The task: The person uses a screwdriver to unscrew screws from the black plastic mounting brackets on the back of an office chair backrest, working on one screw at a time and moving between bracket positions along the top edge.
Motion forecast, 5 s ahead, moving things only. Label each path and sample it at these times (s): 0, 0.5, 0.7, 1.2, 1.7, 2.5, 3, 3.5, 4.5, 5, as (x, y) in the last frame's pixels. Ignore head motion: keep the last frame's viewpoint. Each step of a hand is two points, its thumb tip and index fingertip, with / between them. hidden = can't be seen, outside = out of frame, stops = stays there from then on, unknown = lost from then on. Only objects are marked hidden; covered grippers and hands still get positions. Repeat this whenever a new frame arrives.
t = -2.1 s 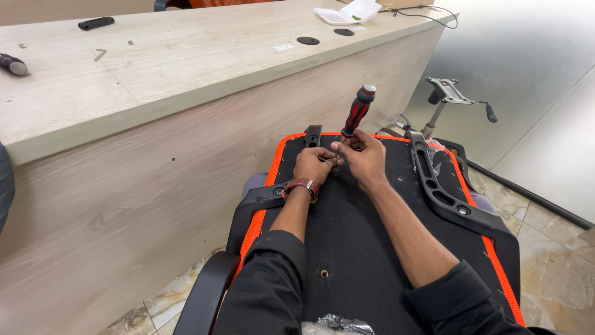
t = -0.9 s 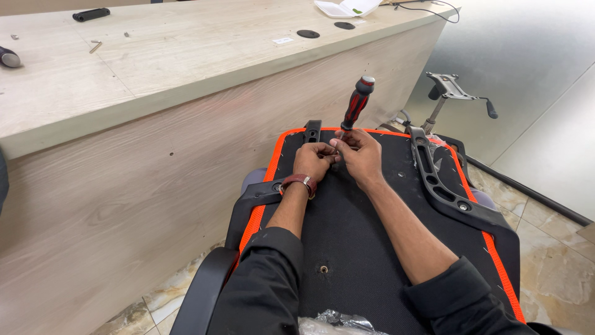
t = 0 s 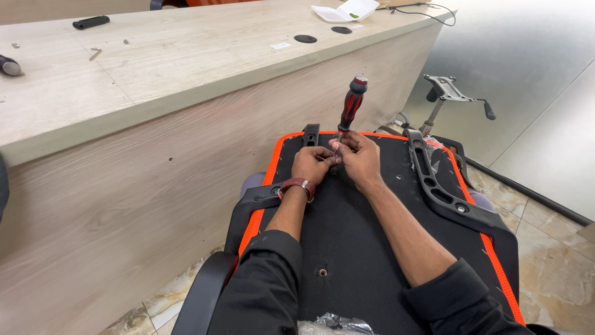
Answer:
red and black screwdriver: (351, 107) (355, 116) (355, 108) (369, 112) (361, 106) (359, 115) stops
right hand: (335, 142)/(336, 133) (333, 146)/(335, 137) (338, 146)/(343, 125) (344, 137)/(352, 120) (345, 134)/(352, 119) (344, 135)/(346, 110) (349, 131)/(352, 110) (346, 130)/(350, 112) (337, 132)/(348, 118) (339, 130)/(349, 115)

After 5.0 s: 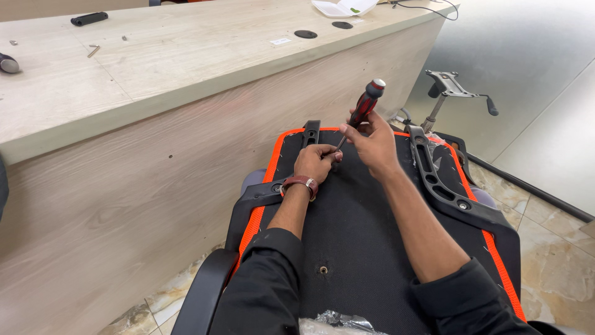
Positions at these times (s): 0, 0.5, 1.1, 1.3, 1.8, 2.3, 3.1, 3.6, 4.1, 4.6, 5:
red and black screwdriver: (363, 109) (354, 109) (353, 108) (358, 109) (351, 107) (349, 108) (360, 108) (354, 111) (353, 114) (362, 112) (359, 111)
right hand: (341, 126)/(350, 112) (338, 131)/(345, 113) (343, 130)/(345, 110) (342, 131)/(350, 110) (342, 132)/(349, 108) (335, 131)/(340, 112) (338, 129)/(348, 112) (332, 133)/(342, 115) (332, 135)/(341, 120) (338, 132)/(348, 120) (338, 132)/(348, 120)

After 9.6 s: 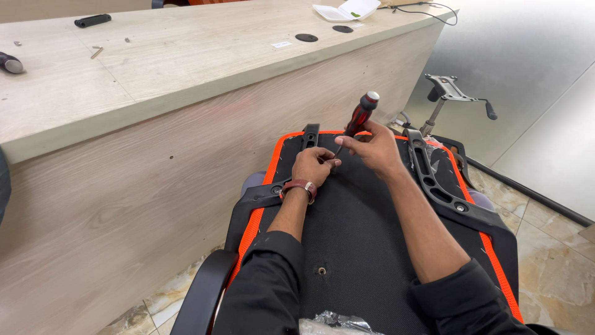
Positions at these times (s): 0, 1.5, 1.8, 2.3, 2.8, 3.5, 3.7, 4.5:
right hand: (339, 141)/(347, 133) (337, 140)/(342, 125) (333, 140)/(340, 126) (330, 144)/(339, 135) (334, 139)/(347, 130) (336, 138)/(340, 122) (338, 141)/(343, 123) (331, 142)/(344, 130)

